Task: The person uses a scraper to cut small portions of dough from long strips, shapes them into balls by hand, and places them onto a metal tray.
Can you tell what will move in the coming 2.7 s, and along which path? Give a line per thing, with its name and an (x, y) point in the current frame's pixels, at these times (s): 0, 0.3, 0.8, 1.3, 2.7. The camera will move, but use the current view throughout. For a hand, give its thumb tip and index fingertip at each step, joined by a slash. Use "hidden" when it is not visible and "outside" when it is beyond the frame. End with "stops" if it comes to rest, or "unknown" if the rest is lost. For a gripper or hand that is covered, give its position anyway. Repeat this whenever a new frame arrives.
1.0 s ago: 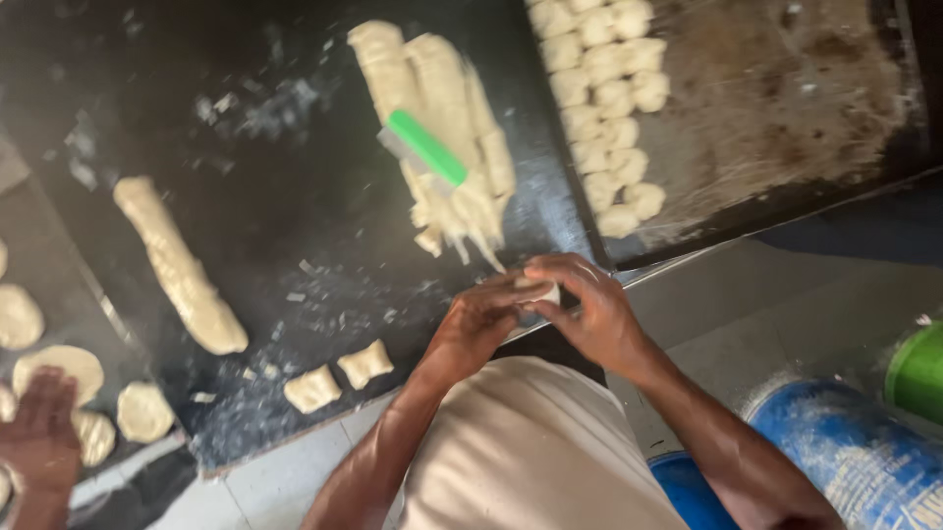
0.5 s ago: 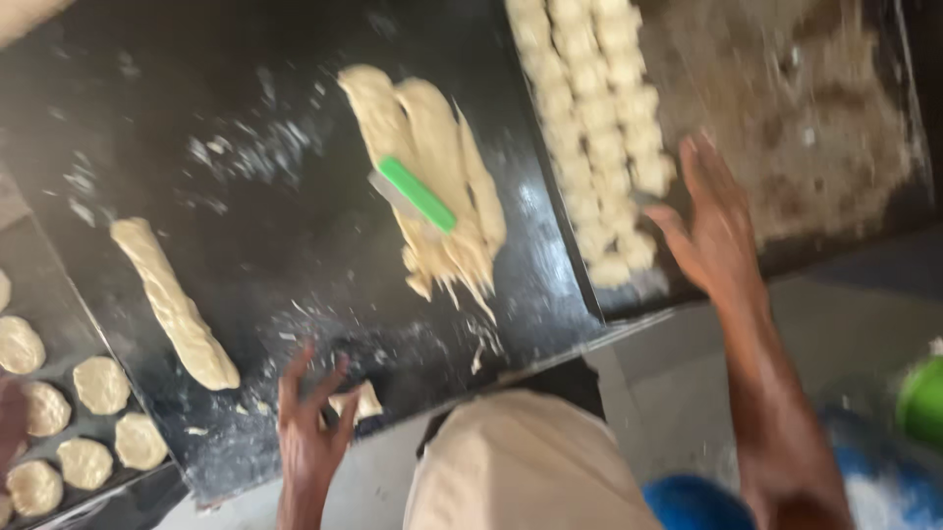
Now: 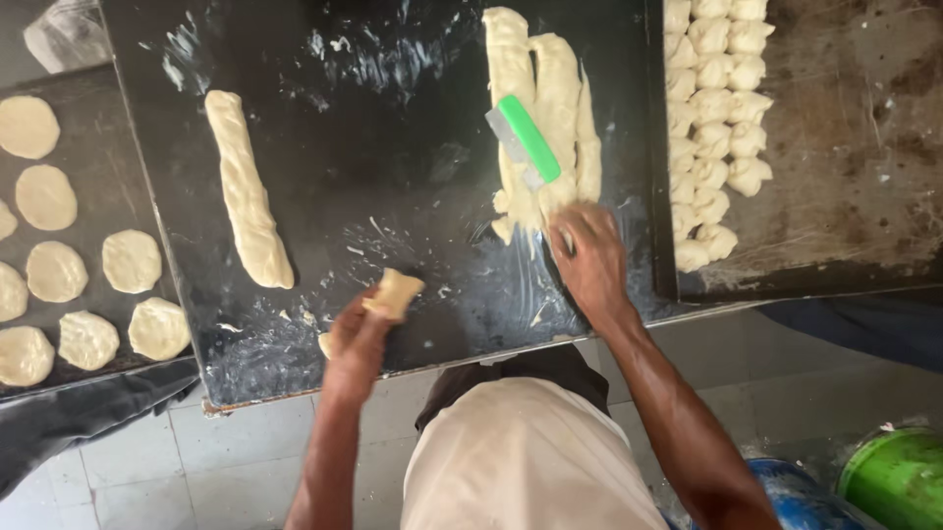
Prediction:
small dough piece: (393, 294) (451, 324) (434, 368) (431, 375) (789, 204)
left hand: (382, 311)/(388, 293) (452, 324)/(459, 300) (449, 344)/(461, 308) (446, 355)/(468, 323) (377, 280)/(380, 256)
right hand: (550, 233)/(555, 222) (544, 245)/(543, 235) (482, 361)/(483, 322) (475, 355)/(471, 353) (797, 193)/(792, 176)

